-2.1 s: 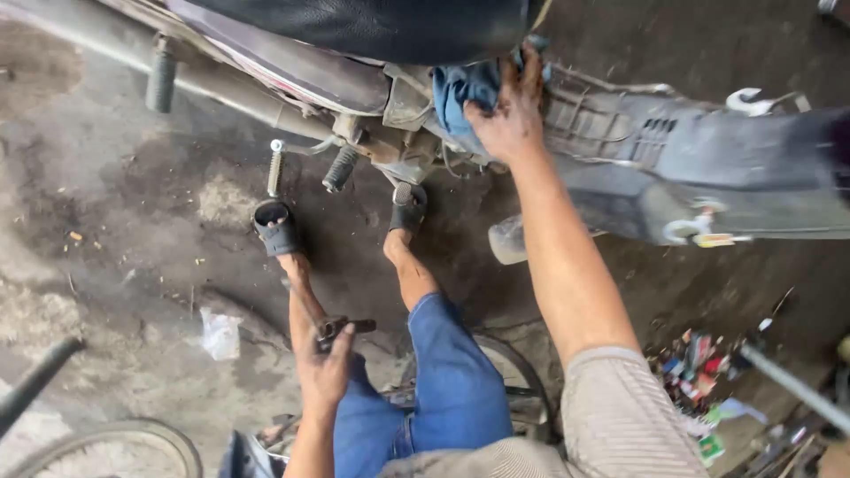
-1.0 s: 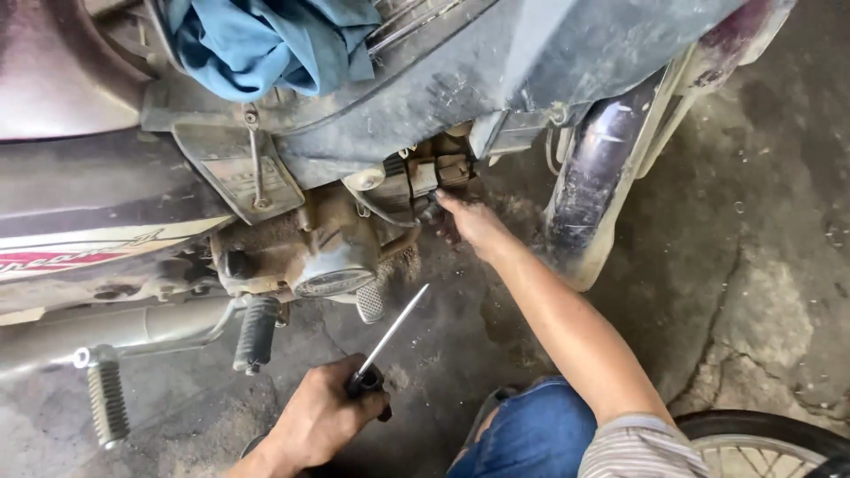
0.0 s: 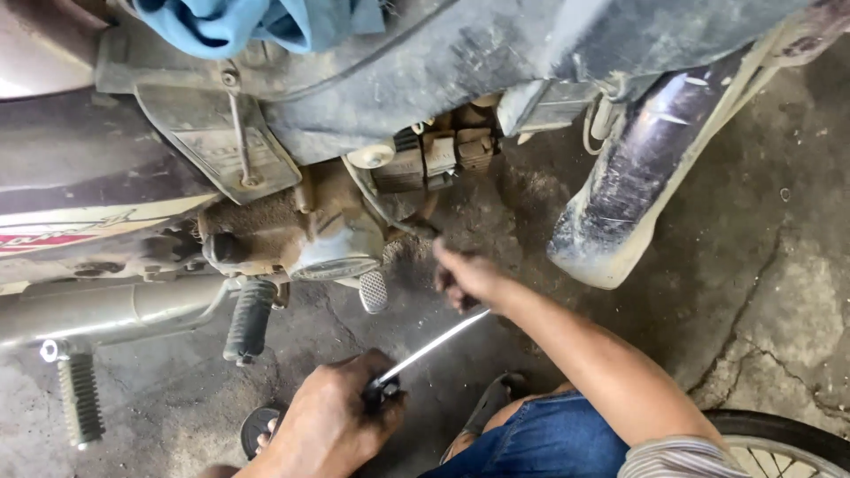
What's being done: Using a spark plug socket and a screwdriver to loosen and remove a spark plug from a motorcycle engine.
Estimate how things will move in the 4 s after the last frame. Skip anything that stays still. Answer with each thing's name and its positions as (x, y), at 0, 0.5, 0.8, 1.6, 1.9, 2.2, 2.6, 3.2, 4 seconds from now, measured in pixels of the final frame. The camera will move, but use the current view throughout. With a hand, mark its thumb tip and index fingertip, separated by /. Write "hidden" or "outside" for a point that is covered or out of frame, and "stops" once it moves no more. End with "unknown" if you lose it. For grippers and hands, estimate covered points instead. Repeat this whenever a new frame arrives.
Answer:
black-handled screwdriver: (396, 370) (380, 275) (377, 296) (411, 330) (419, 289) (431, 266) (416, 272) (420, 263) (427, 287)
dark tubular spark plug socket: (454, 292) (484, 247) (487, 194) (468, 184) (466, 186) (459, 182) (462, 183) (467, 182) (472, 185)
black spark plug cap with lead: (425, 230) (440, 208) stops
left hand: (400, 401)/(396, 386) (415, 316)/(390, 294) (382, 351)/(384, 334) (397, 382)/(404, 324) (403, 334)/(406, 298) (413, 311)/(416, 278) (409, 287)/(411, 263) (421, 303)/(408, 281) (434, 315)/(426, 317)
right hand: (442, 241)/(449, 281) (479, 245)/(475, 254) (510, 207)/(489, 215) (483, 183)/(471, 188) (485, 187)/(468, 220) (474, 188)/(463, 218) (476, 191)/(467, 224) (480, 191)/(472, 222) (473, 208)/(487, 211)

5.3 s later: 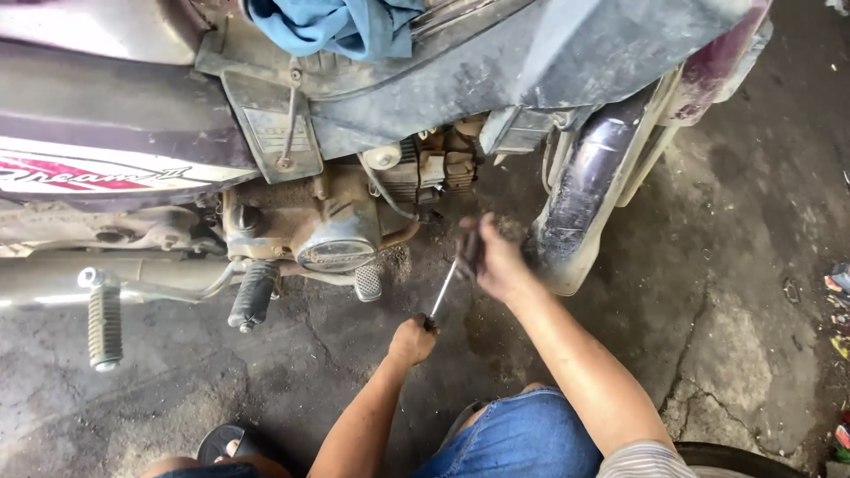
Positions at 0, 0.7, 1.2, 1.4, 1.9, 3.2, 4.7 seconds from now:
black-handled screwdriver: (436, 308) (426, 311) (425, 307) (424, 302) (432, 275) (452, 257) (473, 264)
dark tubular spark plug socket: (470, 247) (464, 203) (454, 197) (455, 203) (452, 198) (451, 197) (459, 199)
left hand: (430, 330)/(426, 337) (422, 333)/(415, 340) (420, 332)/(416, 335) (433, 313)/(425, 319) (432, 285)/(428, 298) (466, 257)/(469, 251) (468, 253)/(457, 256)
right hand: (485, 214)/(464, 224) (462, 205)/(468, 196) (452, 189)/(460, 195) (468, 196)/(453, 217) (460, 200)/(461, 219) (446, 211)/(462, 209) (467, 192)/(457, 204)

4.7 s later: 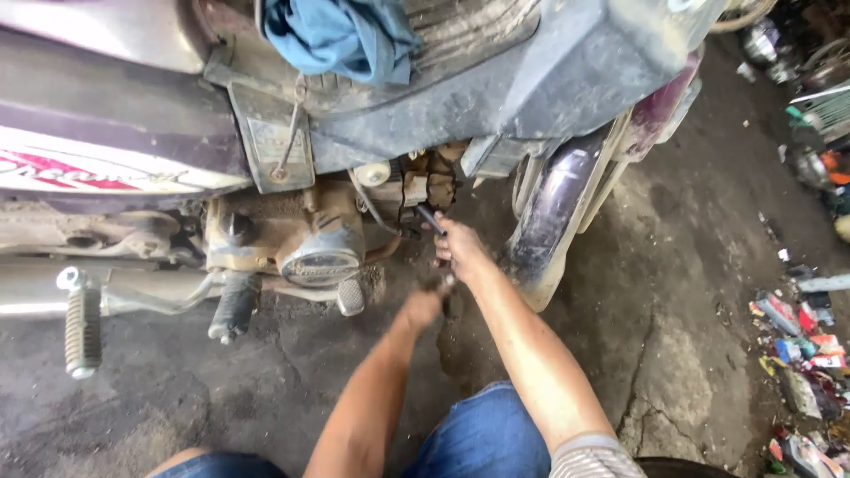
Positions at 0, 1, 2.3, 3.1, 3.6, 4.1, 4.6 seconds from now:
black-handled screwdriver: (442, 284) (369, 318) (375, 334) (375, 349) (376, 349) (383, 347) (385, 347)
left hand: (437, 273)/(426, 276) (374, 332)/(368, 340) (373, 345)/(357, 345) (368, 348)/(357, 341) (370, 342)/(356, 336) (390, 340)/(377, 336) (389, 341)/(376, 336)
right hand: (439, 212)/(429, 223) (430, 217)/(431, 226) (437, 211)/(438, 218) (432, 220)/(439, 218) (433, 220)/(438, 222) (461, 229)/(462, 233) (439, 216)/(435, 225)

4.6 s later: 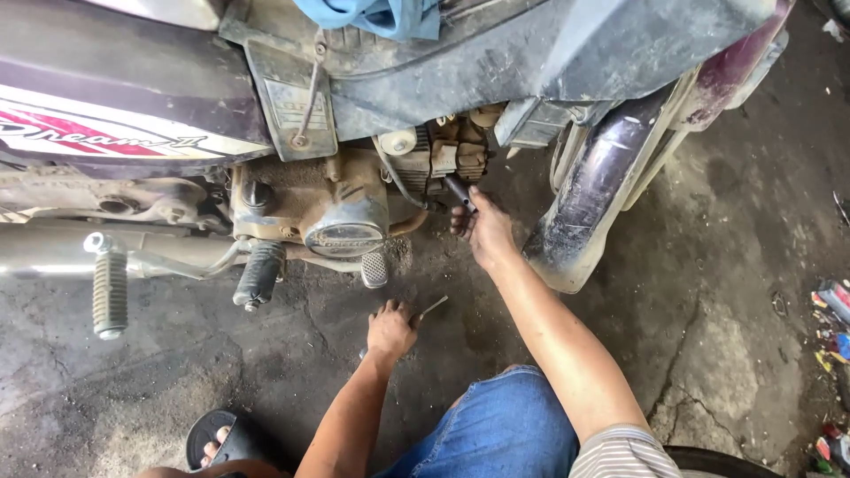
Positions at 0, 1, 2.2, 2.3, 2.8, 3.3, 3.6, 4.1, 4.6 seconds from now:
black-handled screwdriver: (414, 320) (407, 322) (412, 323) (410, 322) (409, 324) (381, 326) stops
dark tubular spark plug socket: (461, 191) (462, 191) (461, 193) (462, 191) (454, 208) (505, 251) (508, 255) (501, 258) (499, 253)
left hand: (418, 315)/(406, 309) (427, 315)/(417, 315) (432, 313)/(423, 317) (431, 312)/(423, 316) (432, 313)/(425, 315) (474, 241)/(478, 227) (495, 238)/(480, 226) (500, 241)/(475, 230) (493, 229)/(480, 232)
right hand: (472, 188)/(467, 198) (456, 205)/(465, 199) (461, 203)/(468, 198) (469, 191)/(475, 196) (460, 206)/(460, 208) (516, 239)/(507, 236) (512, 237)/(499, 244) (500, 243)/(488, 243) (489, 239)/(484, 242)

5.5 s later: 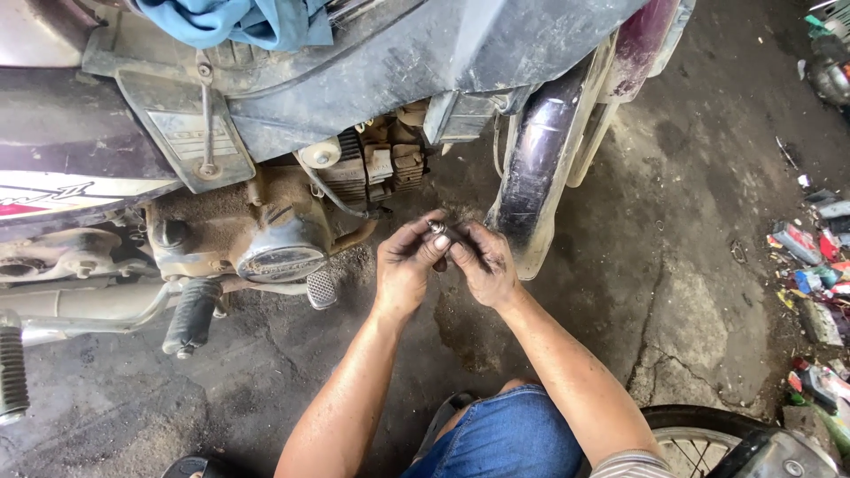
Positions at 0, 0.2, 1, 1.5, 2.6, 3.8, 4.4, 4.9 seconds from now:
dark tubular spark plug socket: (458, 246) (457, 247) (445, 283) (417, 356) stops
spark plug: (437, 230) (435, 232) (396, 233) (380, 225) (386, 176) (385, 191) hidden hidden
black spark plug cap with lead: (377, 212) (377, 212) (377, 212) (377, 212) (412, 196) (407, 199) (399, 189) (413, 165)
left hand: (449, 238)/(442, 213) (447, 238)/(441, 219) (389, 228)/(394, 234) (374, 210)/(363, 216) (377, 161)/(368, 166) (384, 225)/(362, 195) (376, 199)/(354, 207) (386, 187)/(363, 189)
right hand: (440, 242)/(438, 248) (439, 239)/(437, 250) (437, 277)/(445, 300) (410, 249)/(409, 254) (408, 204)/(392, 172) (394, 205)/(391, 178) (389, 206)/(387, 178) (409, 191)/(403, 158)

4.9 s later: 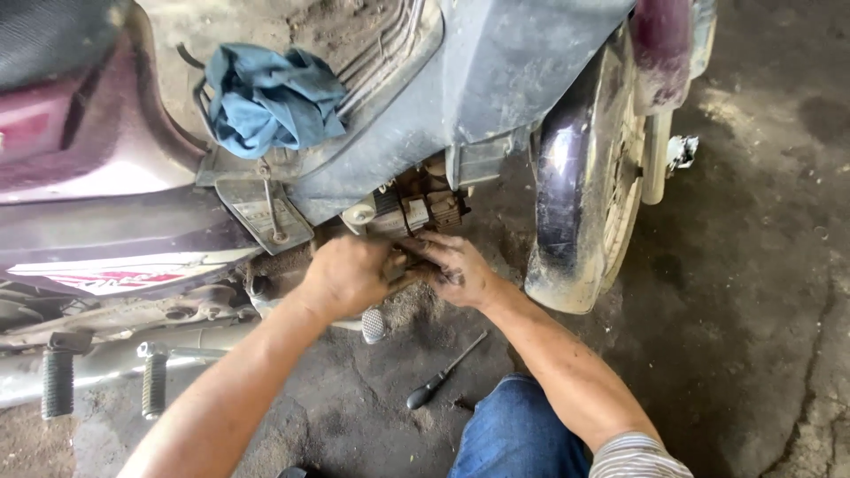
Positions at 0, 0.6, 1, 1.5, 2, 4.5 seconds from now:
black spark plug cap with lead: (413, 252) (434, 283) (435, 288) (432, 292) (431, 277) (436, 281)
kick-start lever with ribbed rubber grip: (154, 382) hidden hidden hidden (141, 400) hidden
left hand: (395, 273)/(381, 277) outside (486, 122)/(455, 134) (205, 362)/(160, 381) (174, 416)/(144, 414) unknown
right hand: (410, 274)/(400, 249) (424, 290)/(427, 275) (425, 298)/(439, 277) (425, 293)/(426, 293) (431, 280)/(432, 279) (429, 281)/(441, 271)

